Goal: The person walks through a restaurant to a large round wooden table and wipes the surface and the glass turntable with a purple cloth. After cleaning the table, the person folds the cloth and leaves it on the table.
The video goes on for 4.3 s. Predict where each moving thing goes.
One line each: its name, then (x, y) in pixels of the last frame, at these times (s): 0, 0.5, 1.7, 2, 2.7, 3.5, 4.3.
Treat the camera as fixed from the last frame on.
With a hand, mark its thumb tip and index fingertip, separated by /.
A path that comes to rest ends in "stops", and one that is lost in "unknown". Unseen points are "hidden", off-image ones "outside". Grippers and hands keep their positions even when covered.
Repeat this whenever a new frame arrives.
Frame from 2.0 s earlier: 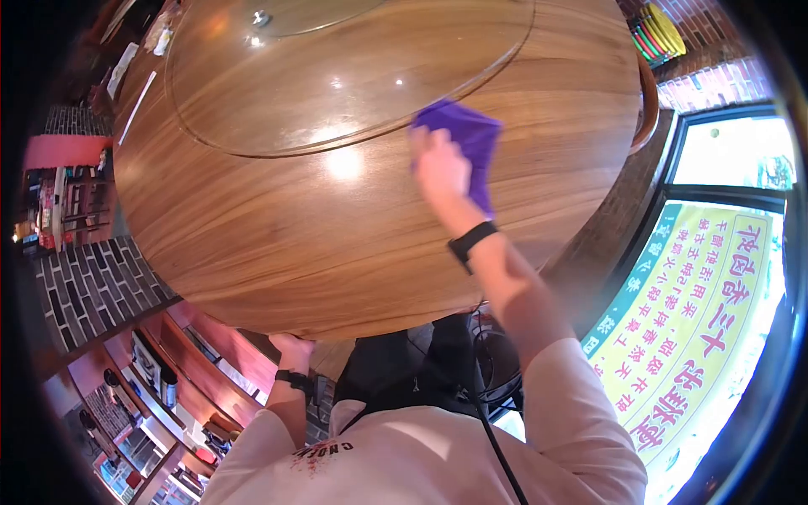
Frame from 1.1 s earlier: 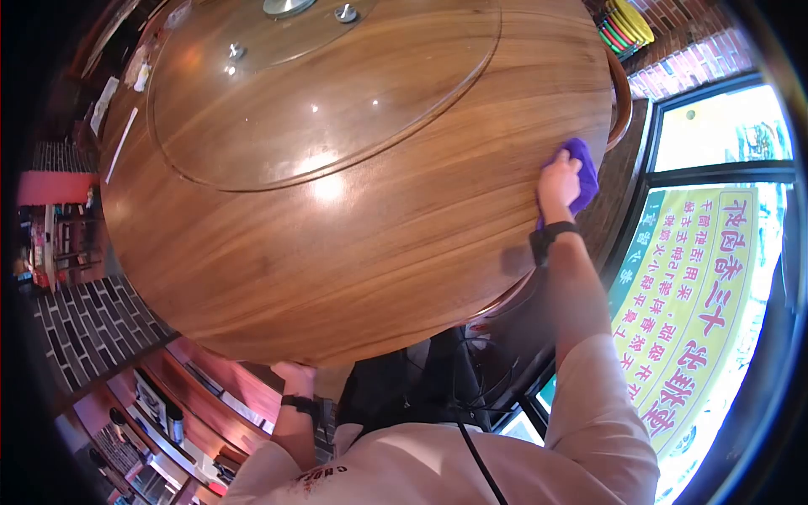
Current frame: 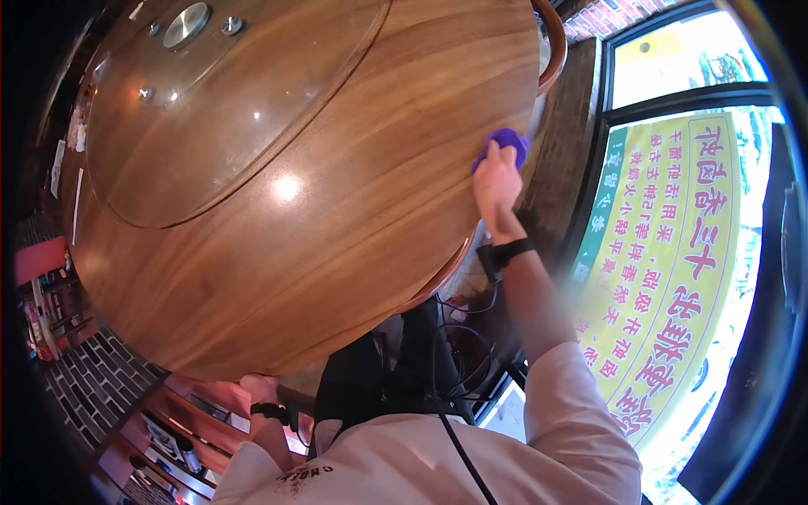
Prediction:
purple cloth: (502, 151) (341, 245) (275, 316) (305, 206) (243, 227) (311, 261) (508, 110)
left hand: (244, 364)/(248, 352) (243, 367)/(248, 355) (234, 368)/(240, 353) (233, 369)/(240, 351) (235, 367)/(240, 351) (237, 365)/(245, 349) (287, 363)/(310, 340)
right hand: (489, 157)/(490, 146) (323, 276)/(310, 258) (276, 338)/(262, 331) (298, 227)/(287, 209) (236, 248)/(225, 233) (298, 283)/(282, 261) (490, 115)/(487, 98)

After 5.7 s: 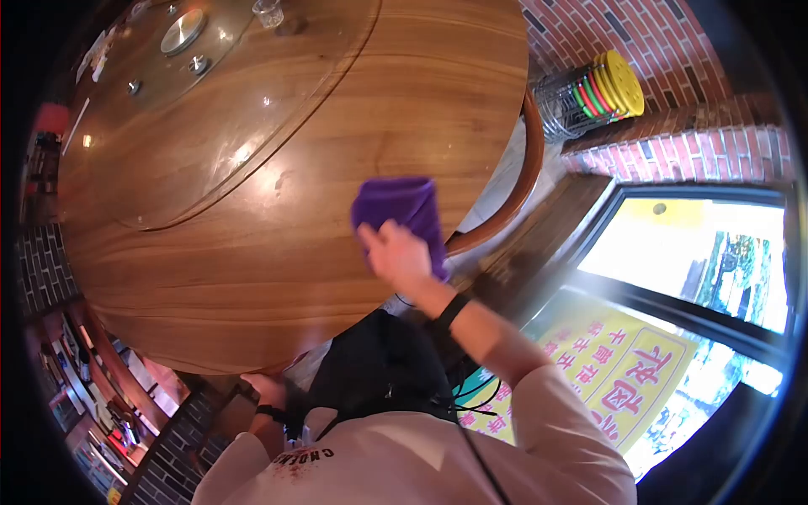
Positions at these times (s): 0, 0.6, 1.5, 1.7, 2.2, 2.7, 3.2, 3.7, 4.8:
purple cloth: (400, 221) (482, 136) (495, 102) (451, 112) (295, 225) (302, 147) (265, 195) (261, 181) (274, 209)
left hand: (239, 369)/(252, 352) (246, 371)/(257, 359) (250, 352)/(253, 349) (250, 355)/(259, 353) (250, 357)/(263, 358) (251, 364)/(265, 360) (253, 363)/(266, 359) (254, 366)/(264, 361) (248, 360)/(263, 358)
right hand: (376, 248)/(368, 228) (466, 142)/(457, 130) (477, 95)/(476, 87) (419, 112)/(420, 105) (283, 245)/(269, 228) (278, 171)/(268, 152) (240, 221)/(229, 195) (241, 224)/(233, 194) (263, 257)/(245, 233)

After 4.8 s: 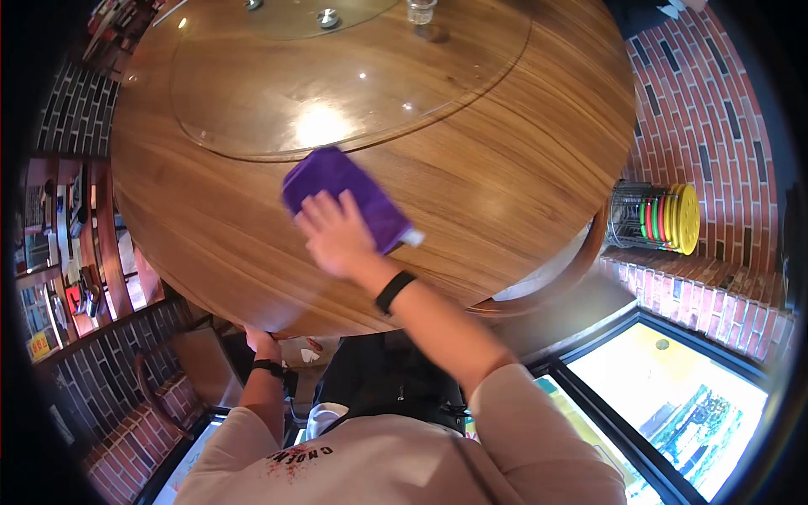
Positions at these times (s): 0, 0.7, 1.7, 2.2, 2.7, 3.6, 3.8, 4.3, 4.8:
purple cloth: (346, 199) (506, 154) (536, 179) (505, 227) (450, 233) (337, 241) (337, 229) (369, 163) (324, 199)
right hand: (315, 238)/(308, 208) (460, 160)/(477, 132) (508, 188)/(516, 162) (479, 254)/(474, 226) (413, 272)/(415, 236) (312, 280)/(302, 249) (308, 260)/(298, 231) (337, 178)/(340, 149) (296, 229)/(293, 197)

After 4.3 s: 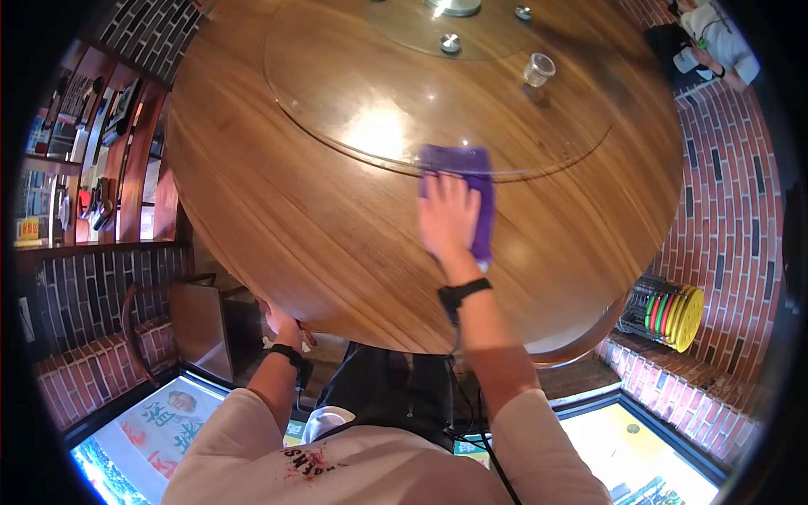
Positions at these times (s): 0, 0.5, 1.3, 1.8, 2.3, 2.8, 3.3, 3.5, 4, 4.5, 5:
purple cloth: (458, 198) (407, 215) (526, 294) (602, 266) (653, 222) (620, 252) (669, 203) (672, 197) (656, 211) (649, 209) (556, 222)
left hand: (269, 293)/(278, 298) (267, 296)/(275, 304) (303, 331)/(319, 329) (395, 342)/(408, 332) (465, 351)/(457, 343) (482, 347)/(464, 339) (489, 346)/(470, 345) stops
right hand: (425, 200)/(435, 175) (368, 233)/(374, 202) (496, 320)/(500, 294) (580, 286)/(584, 262) (638, 230)/(641, 211) (607, 281)/(607, 258) (654, 207)/(658, 189) (653, 202)/(658, 186) (647, 224)/(648, 205) (635, 233)/(636, 210) (551, 261)/(538, 241)

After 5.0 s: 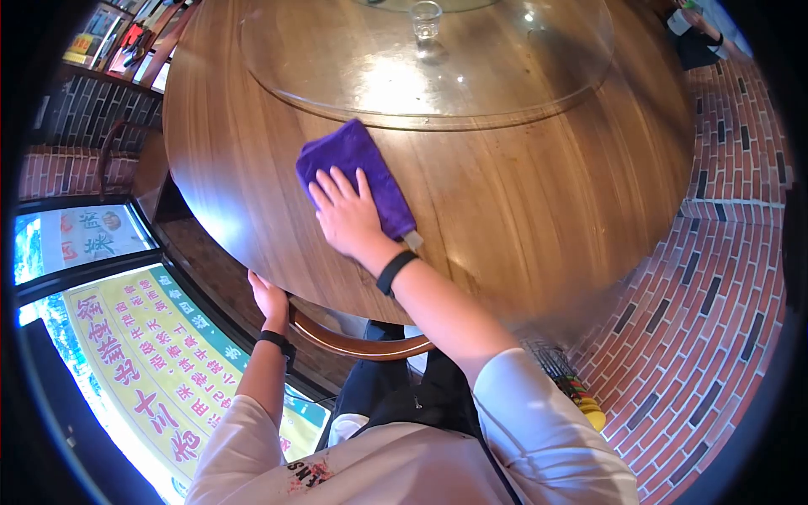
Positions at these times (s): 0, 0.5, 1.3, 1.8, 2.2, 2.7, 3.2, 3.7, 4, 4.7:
purple cloth: (355, 181) (504, 136) (440, 153) (548, 159) (363, 157) (581, 191) (596, 212) (608, 239) (463, 164) (552, 152)
right hand: (319, 214)/(315, 186) (468, 134)/(485, 112) (404, 150)/(409, 122) (505, 154)/(519, 131) (332, 174)/(329, 147) (548, 175)/(564, 155) (577, 204)/(589, 183) (585, 234)/(593, 212) (431, 182)/(426, 154) (512, 146)/(520, 123)

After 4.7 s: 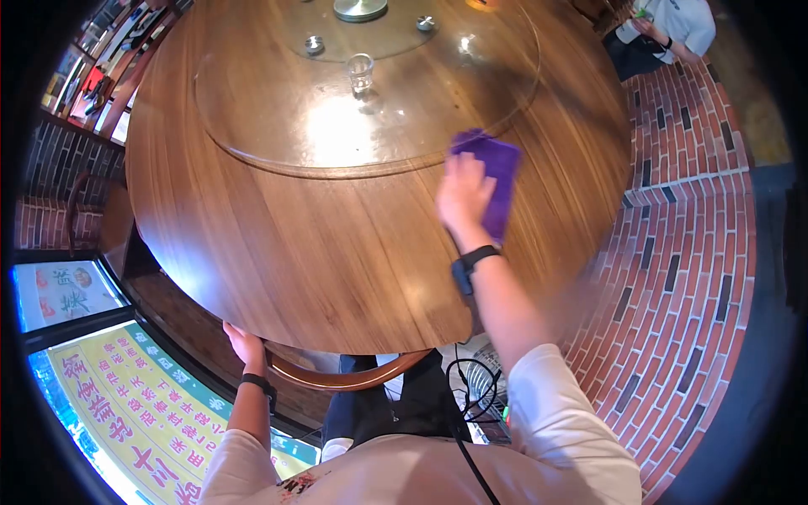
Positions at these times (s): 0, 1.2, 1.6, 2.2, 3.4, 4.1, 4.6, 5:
purple cloth: (484, 181) (437, 232) (365, 230) (429, 204) (344, 261) (530, 257) (578, 261) (489, 239)
right hand: (447, 181)/(452, 158) (410, 252)/(411, 223) (348, 252)/(339, 227) (396, 223)/(396, 195) (326, 291)/(319, 259) (499, 249)/(519, 234) (555, 251)/(572, 241) (455, 251)/(466, 225)

